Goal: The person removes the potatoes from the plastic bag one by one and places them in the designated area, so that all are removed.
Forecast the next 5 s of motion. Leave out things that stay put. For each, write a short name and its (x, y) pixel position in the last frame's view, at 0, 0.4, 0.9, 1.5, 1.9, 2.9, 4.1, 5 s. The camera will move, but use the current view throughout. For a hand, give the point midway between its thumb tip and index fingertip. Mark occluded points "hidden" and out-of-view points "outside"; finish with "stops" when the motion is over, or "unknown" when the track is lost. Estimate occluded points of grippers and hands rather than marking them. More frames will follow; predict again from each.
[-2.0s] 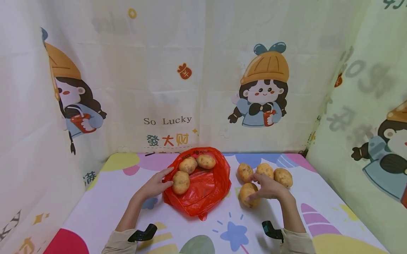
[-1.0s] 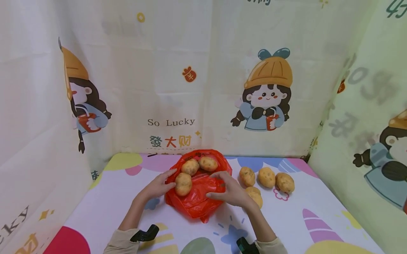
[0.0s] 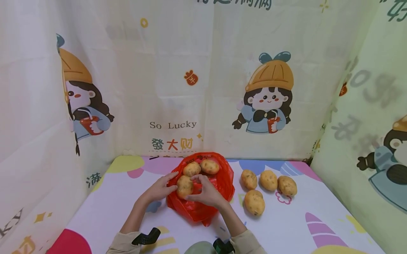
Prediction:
yellow potato: (184, 187) (185, 187) (185, 186) (192, 185) (198, 186) (217, 186) (245, 186) (261, 184)
right hand: (187, 190) (183, 189) (183, 188) (190, 184) (197, 187) (217, 188) (246, 189) (263, 185)

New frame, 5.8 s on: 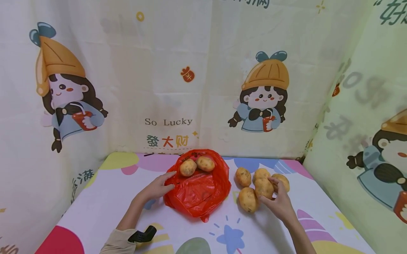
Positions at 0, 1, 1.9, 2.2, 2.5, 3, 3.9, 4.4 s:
right hand: (266, 189) (266, 197) (267, 194) (263, 189) (257, 186) (240, 186) (209, 184) (198, 180)

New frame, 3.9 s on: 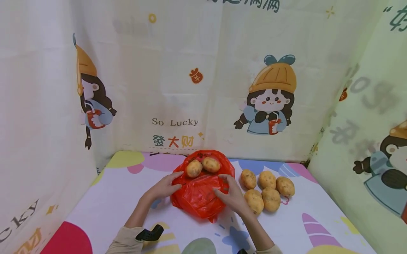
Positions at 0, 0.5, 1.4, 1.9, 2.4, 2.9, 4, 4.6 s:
right hand: (216, 185) (204, 180) (195, 172) (193, 169) (192, 167) (194, 167) (195, 169) (197, 167)

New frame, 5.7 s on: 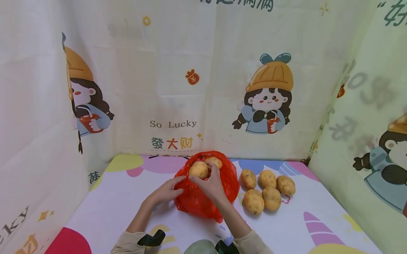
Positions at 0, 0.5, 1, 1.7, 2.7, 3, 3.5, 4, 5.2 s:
yellow potato: (198, 171) (196, 173) (197, 177) (200, 179) (209, 180) (214, 178) (223, 176) (232, 175) (255, 177)
right hand: (198, 170) (195, 171) (196, 176) (200, 179) (210, 180) (216, 178) (226, 176) (236, 175) (257, 174)

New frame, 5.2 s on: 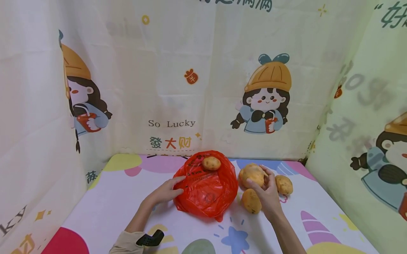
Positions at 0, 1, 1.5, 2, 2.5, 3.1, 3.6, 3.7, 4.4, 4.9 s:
yellow potato: (253, 176) (273, 184) (284, 187) (290, 192) (290, 200) (289, 204) (292, 208) (292, 208) (295, 212) (295, 212)
right hand: (256, 174) (277, 182) (288, 186) (294, 192) (294, 199) (292, 202) (292, 201) (292, 201) (290, 193) (275, 186)

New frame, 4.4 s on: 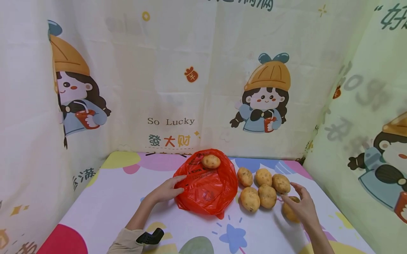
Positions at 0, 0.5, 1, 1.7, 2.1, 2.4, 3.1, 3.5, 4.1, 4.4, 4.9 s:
right hand: (289, 191) (274, 184) (258, 180) (236, 175) (229, 174) (224, 173) (215, 169) (213, 166) (212, 162) stops

